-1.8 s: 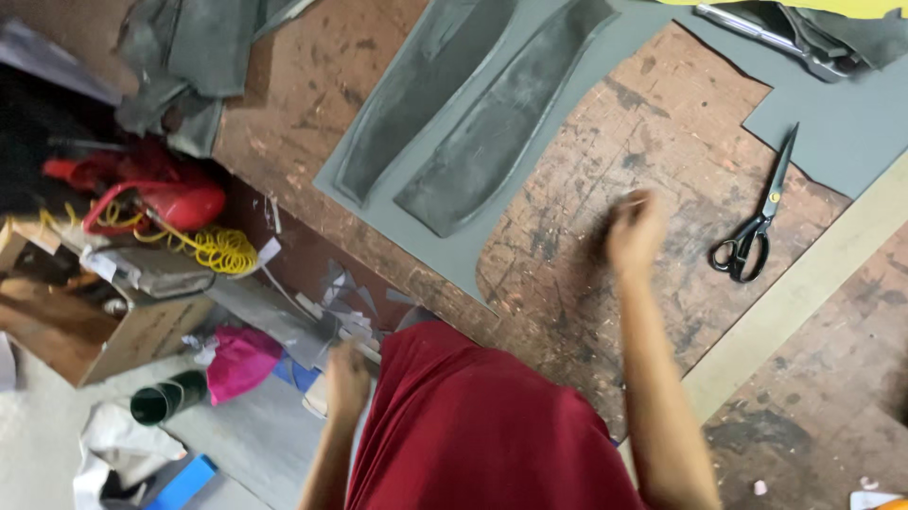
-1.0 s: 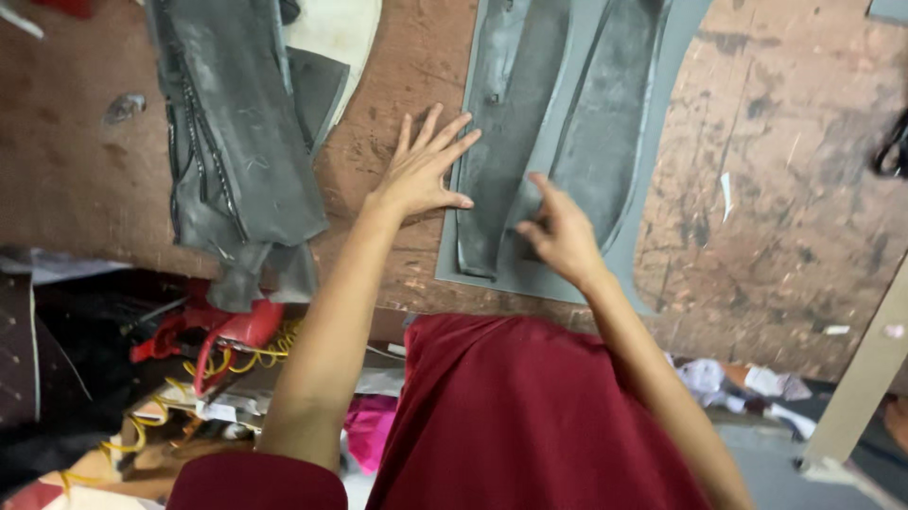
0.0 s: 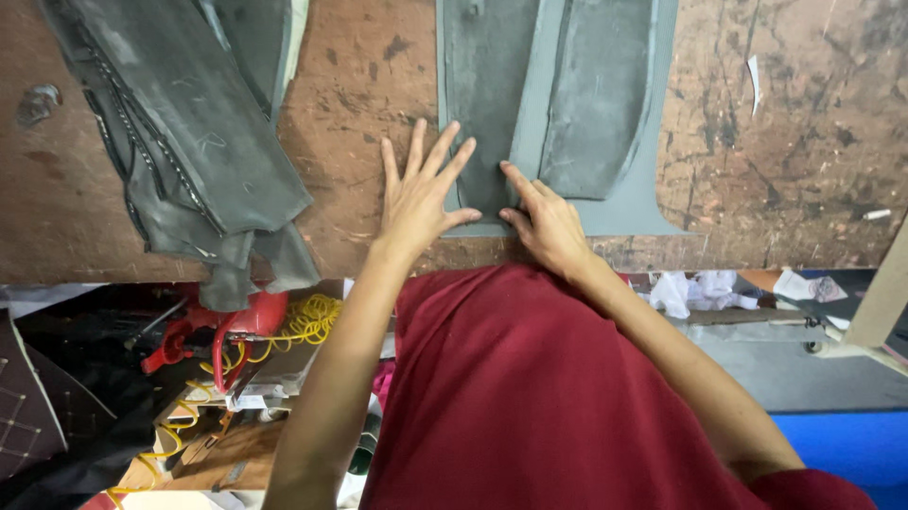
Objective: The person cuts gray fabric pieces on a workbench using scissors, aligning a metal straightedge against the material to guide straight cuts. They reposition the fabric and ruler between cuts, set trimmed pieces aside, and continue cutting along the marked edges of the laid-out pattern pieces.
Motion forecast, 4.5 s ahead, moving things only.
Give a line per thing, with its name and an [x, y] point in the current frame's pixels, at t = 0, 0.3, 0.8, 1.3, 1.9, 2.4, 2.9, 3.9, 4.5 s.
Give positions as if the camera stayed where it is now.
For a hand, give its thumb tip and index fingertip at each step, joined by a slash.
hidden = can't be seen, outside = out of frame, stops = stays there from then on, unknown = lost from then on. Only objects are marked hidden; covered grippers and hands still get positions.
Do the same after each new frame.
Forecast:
left hand: [475, 222]/[472, 142] [475, 228]/[470, 142] [473, 188]/[452, 96] outside outside outside [445, 44]/outside [449, 195]/[437, 117] [449, 177]/[444, 102]
right hand: [504, 214]/[506, 161] [504, 229]/[508, 165] [510, 232]/[523, 155] [489, 216]/[499, 143] [481, 223]/[492, 153] [477, 218]/[494, 151] [477, 222]/[493, 155] [491, 237]/[483, 199] [486, 223]/[479, 196]

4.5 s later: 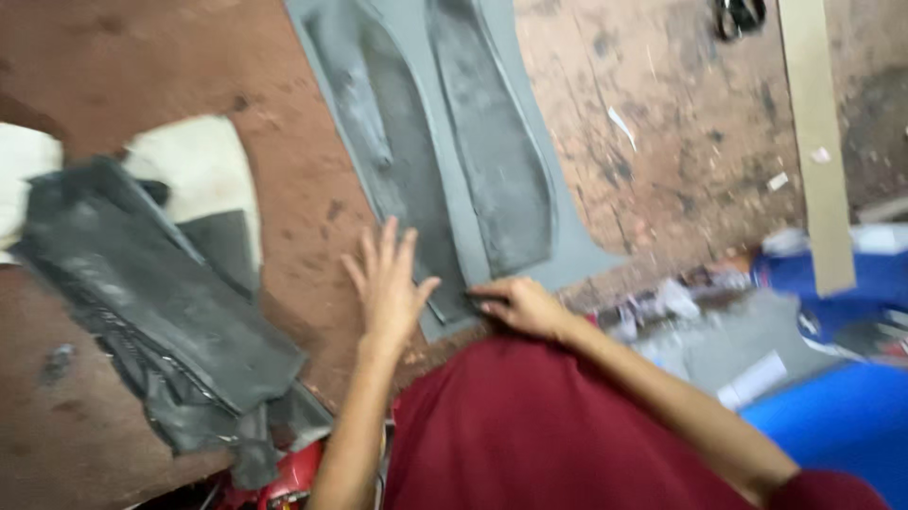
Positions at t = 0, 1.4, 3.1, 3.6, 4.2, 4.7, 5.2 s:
metal straightedge with handle: hidden outside hidden outside [401, 72] [419, 141] [422, 162]
left hand: [437, 284]/[412, 230] [417, 205]/[402, 178] [427, 209]/[414, 182] [435, 211]/[423, 178] [401, 201]/[391, 173] [448, 272]/[416, 224] [452, 310]/[415, 241]
right hand: [483, 310]/[468, 289] [546, 147]/[547, 136] unknown

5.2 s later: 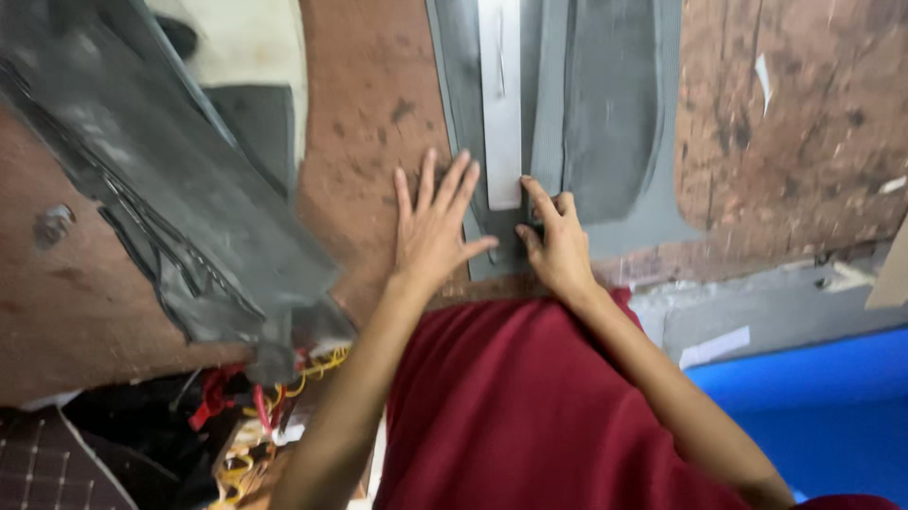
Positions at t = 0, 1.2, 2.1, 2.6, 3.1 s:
metal straightedge with handle: [501, 68] hidden [501, 105] stops
right hand: [522, 227]/[527, 178] [522, 248]/[534, 219] [524, 252]/[526, 231] [531, 263]/[526, 243] [531, 260]/[531, 227]

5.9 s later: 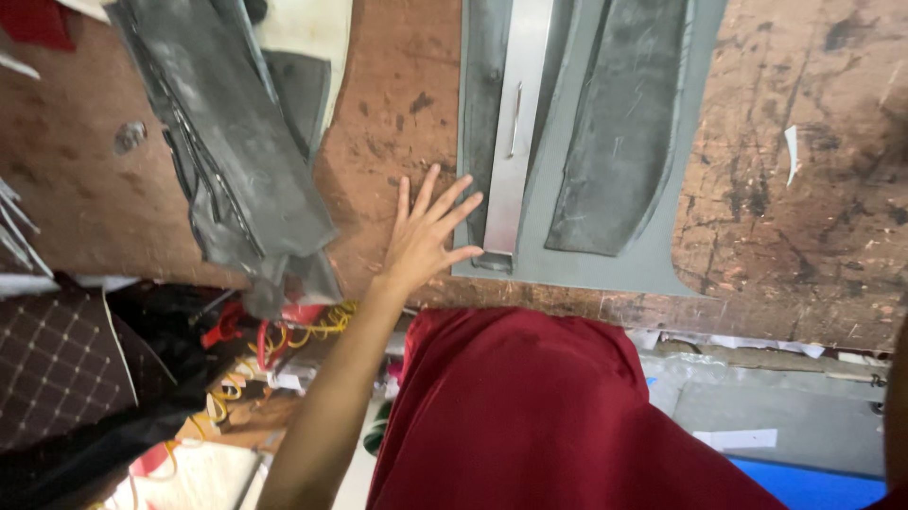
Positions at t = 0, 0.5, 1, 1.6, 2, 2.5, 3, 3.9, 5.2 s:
black-handled tailor's scissors: hidden hidden [633, 311] [533, 347] [534, 342] [536, 340] [529, 332] [522, 308] [521, 275]
left hand: [482, 256]/[480, 195] [479, 259]/[482, 199] [480, 267]/[508, 271] [481, 257]/[510, 269] [478, 250]/[516, 266] [478, 256]/[514, 268] [483, 263]/[511, 270] [476, 263]/[510, 269] [470, 268]/[504, 268]
right hand: [844, 30]/[832, 33] [805, 133]/[785, 136] [638, 359]/[629, 359] [526, 403]/[524, 378] [530, 398]/[531, 372] [537, 398]/[533, 376] [521, 386]/[521, 366] [511, 367]/[510, 352] [503, 333]/[505, 316]

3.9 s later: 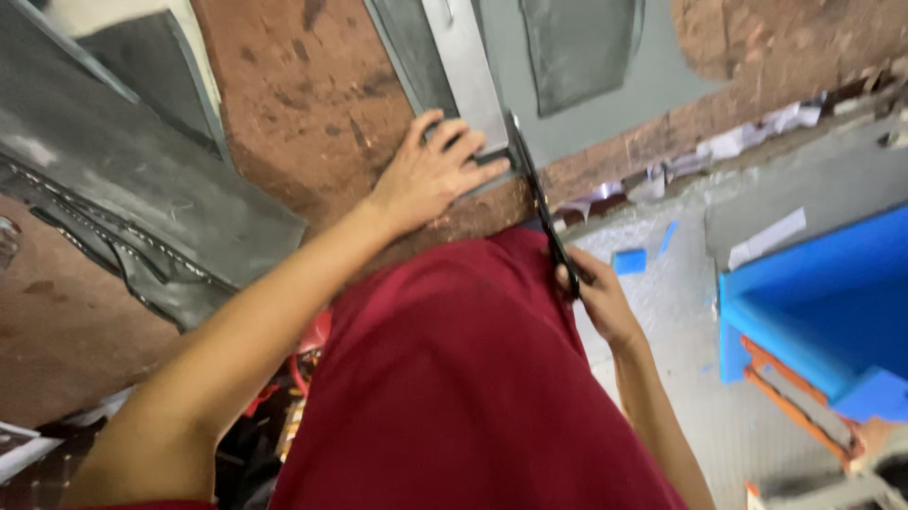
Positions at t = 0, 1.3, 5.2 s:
black-handled tailor's scissors: [538, 198] [524, 167] outside
right hand: [556, 268]/[545, 255] [532, 235]/[523, 218] [514, 22]/[499, 23]

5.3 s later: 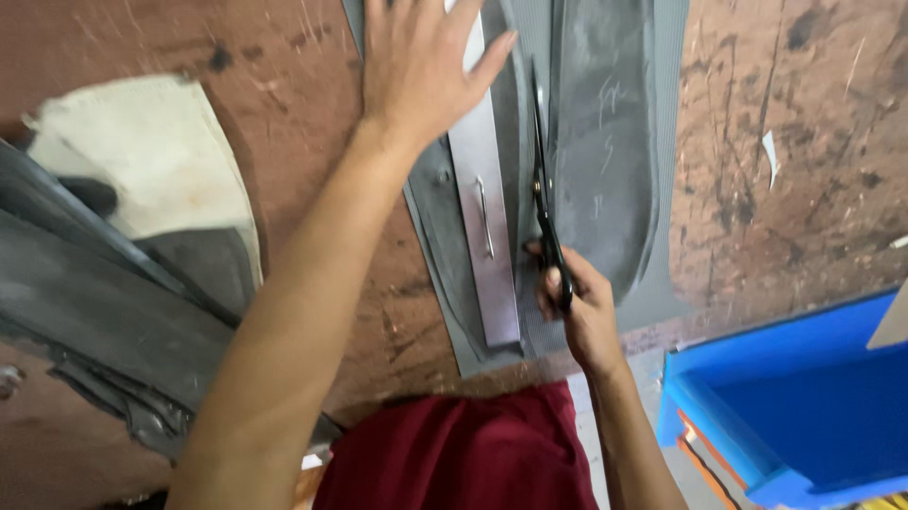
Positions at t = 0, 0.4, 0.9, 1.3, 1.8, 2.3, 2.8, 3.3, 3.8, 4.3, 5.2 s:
black-handled tailor's scissors: [543, 194] [547, 171] [551, 145] [554, 115] [555, 83] [543, 23] outside outside outside outside outside
left hand: [505, 40]/outside [501, 34]/outside [505, 30]/outside [503, 17]/outside [504, 21]/outside [502, 23]/outside [502, 21]/outside [504, 19]/outside [501, 20]/outside [508, 20]/outside [512, 28]/outside
right hand: [548, 270]/[533, 250] [555, 248]/[538, 230] [565, 223]/[547, 208] [570, 197]/[554, 185] [581, 164]/[562, 153] [576, 114]/[561, 104] [569, 79]/[556, 75] [565, 74]/[549, 72] [618, 53]/[596, 47] outside outside

